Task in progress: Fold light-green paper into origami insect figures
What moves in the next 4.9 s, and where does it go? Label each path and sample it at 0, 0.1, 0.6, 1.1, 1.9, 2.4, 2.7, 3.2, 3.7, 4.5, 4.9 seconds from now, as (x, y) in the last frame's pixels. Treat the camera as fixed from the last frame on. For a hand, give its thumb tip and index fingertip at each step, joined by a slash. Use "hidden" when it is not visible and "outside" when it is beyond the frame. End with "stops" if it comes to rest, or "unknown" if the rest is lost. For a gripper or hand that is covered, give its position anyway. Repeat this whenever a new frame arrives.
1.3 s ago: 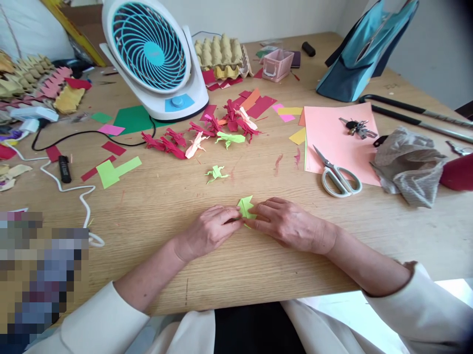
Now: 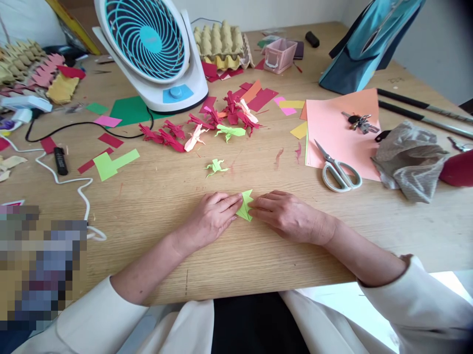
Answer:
left hand: (236, 215)/(245, 203) (235, 216)/(245, 203) (235, 211)/(245, 195) (238, 217)/(244, 198) (238, 243)/(243, 202) (232, 227)/(241, 203) (241, 198)/(241, 196) (251, 194)/(242, 186) (250, 192)/(240, 182) (254, 196)/(248, 200) (246, 192)/(240, 189)
right hand: (262, 220)/(253, 219) (261, 220)/(250, 218) (259, 222)/(249, 220) (259, 222)/(249, 220) (259, 222)/(250, 221) (260, 223)/(251, 222) (259, 225)/(249, 221) (256, 201)/(254, 193) (246, 215)/(251, 213) (247, 223)/(259, 223) (262, 197)/(261, 178)

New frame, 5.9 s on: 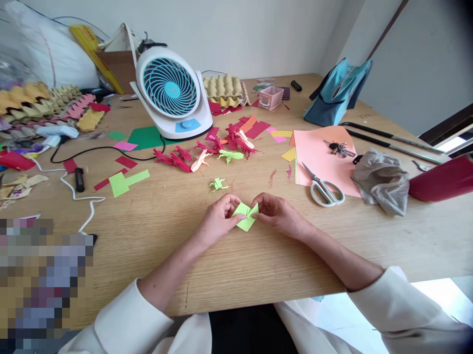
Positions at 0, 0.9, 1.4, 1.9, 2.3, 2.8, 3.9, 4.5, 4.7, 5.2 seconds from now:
left hand: (246, 216)/(241, 207) (244, 226)/(250, 226) (245, 226)/(255, 219) (244, 229)/(254, 220) (246, 225)/(253, 224) (250, 216)/(250, 219) (249, 217)/(249, 218) (248, 216)/(252, 214) (247, 217)/(254, 212) (251, 215)/(254, 212)
right hand: (252, 216)/(253, 210) (259, 216)/(253, 214) (261, 219)/(259, 222) (259, 222)/(260, 226) (261, 217)/(263, 225) (261, 216)/(263, 222) (264, 213)/(261, 217) (267, 227)/(260, 226) (269, 229)/(260, 224) (272, 232)/(260, 225)

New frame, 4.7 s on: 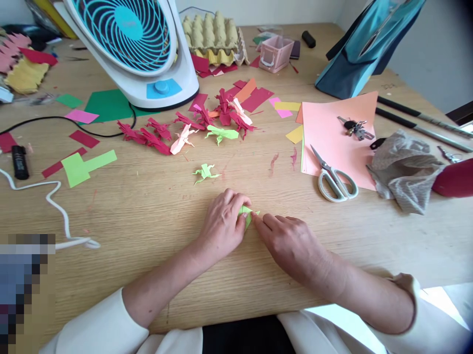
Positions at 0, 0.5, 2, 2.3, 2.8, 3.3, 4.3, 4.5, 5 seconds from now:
partly folded light-green paper: (246, 213) (247, 212) (226, 208) (225, 210) (223, 210) (226, 197) (236, 194) (233, 196) (226, 194)
left hand: (241, 214)/(249, 208) (245, 212)/(249, 209) (229, 194)/(229, 193) (230, 198)/(223, 204) (222, 192)/(220, 197) (224, 193)/(223, 197) (227, 203)/(233, 194) (229, 201)/(228, 199) (221, 192)/(222, 189)
right hand: (266, 229)/(256, 223) (271, 233)/(256, 224) (220, 213)/(233, 210) (224, 207)/(232, 211) (223, 213)/(232, 214) (222, 208)/(234, 208) (252, 194)/(245, 199) (247, 198)/(240, 203) (238, 206)/(229, 200)

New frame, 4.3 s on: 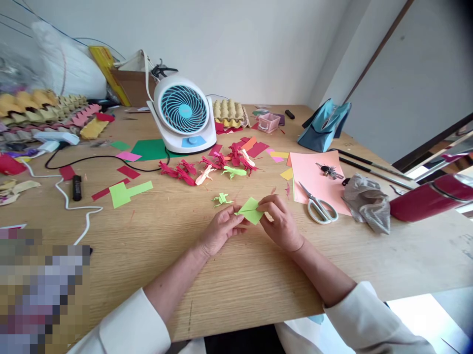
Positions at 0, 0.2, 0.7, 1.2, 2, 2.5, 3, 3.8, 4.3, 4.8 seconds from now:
partly folded light-green paper: (251, 210) (248, 212) (243, 212) (241, 216) (240, 214) (244, 206) (246, 210) (247, 220) stops
left hand: (246, 216)/(248, 212) (247, 215)/(243, 216) (240, 209)/(238, 209) (241, 211)/(235, 213) (240, 207)/(236, 211) (237, 208)/(238, 206) (242, 213)/(237, 206) (239, 214)/(243, 212) (239, 213)/(245, 215) (243, 216)/(239, 219)
right hand: (262, 211)/(258, 214) (258, 214)/(254, 216) (251, 221)/(246, 215) (251, 218)/(249, 216) (249, 225)/(243, 220) (253, 214)/(251, 213) (251, 209)/(254, 208) (247, 217)/(249, 214) (246, 215)/(247, 216) (245, 218)/(247, 218)

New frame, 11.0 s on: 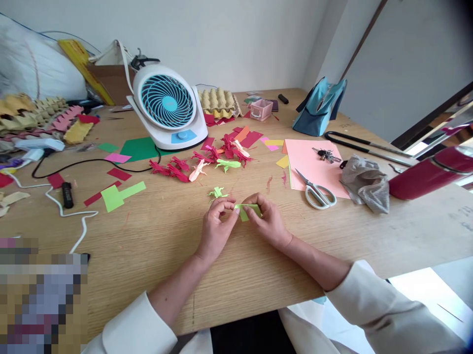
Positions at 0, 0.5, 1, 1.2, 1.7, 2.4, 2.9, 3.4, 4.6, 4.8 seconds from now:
partly folded light-green paper: (248, 211) (246, 212) (239, 219) (238, 221) (239, 221) stops
right hand: (244, 206)/(247, 210) (241, 206)/(247, 208) (238, 214)/(239, 210) (236, 218)/(240, 214) (236, 217)/(238, 214) (233, 223)/(236, 216) (233, 223)/(240, 225) stops

